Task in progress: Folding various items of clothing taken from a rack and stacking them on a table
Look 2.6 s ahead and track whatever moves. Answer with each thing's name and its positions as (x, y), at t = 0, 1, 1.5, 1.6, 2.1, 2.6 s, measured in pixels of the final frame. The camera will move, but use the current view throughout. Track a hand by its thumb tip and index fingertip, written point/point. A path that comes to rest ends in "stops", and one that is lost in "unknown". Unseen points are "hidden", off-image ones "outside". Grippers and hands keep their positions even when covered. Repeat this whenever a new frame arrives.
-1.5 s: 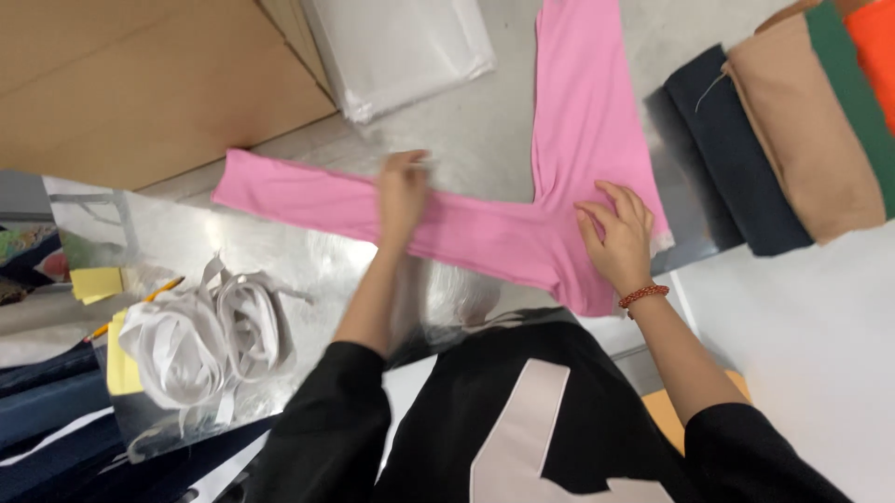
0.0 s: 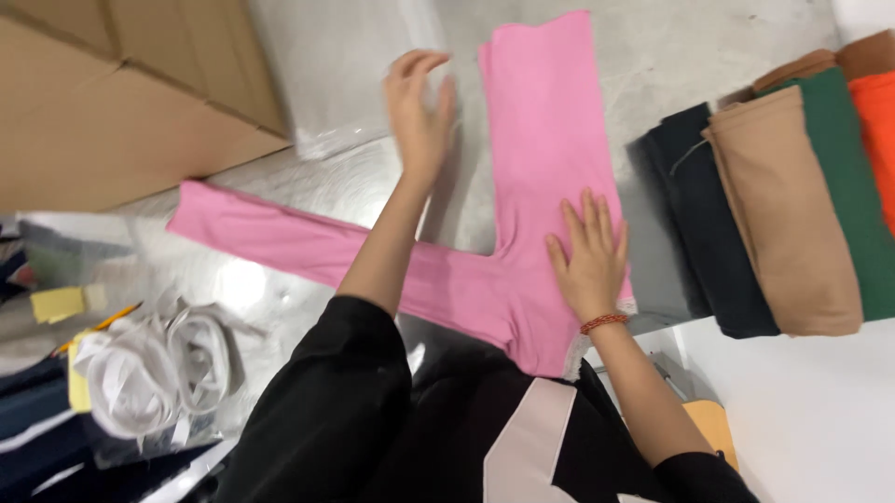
pink long-sleeved top with lace trim: (538, 224) (546, 228) (534, 227) (538, 219) (555, 191) (546, 184)
left hand: (440, 77)/(439, 59) (225, 210)/(195, 187) (285, 66)/(263, 12) (322, 32)/outside (558, 34)/outside (488, 285)/(484, 297)
right hand: (549, 237)/(564, 202) (493, 325)/(492, 319) (515, 311)/(505, 312) (530, 302)/(520, 304) (539, 302)/(535, 293) (510, 301)/(525, 282)

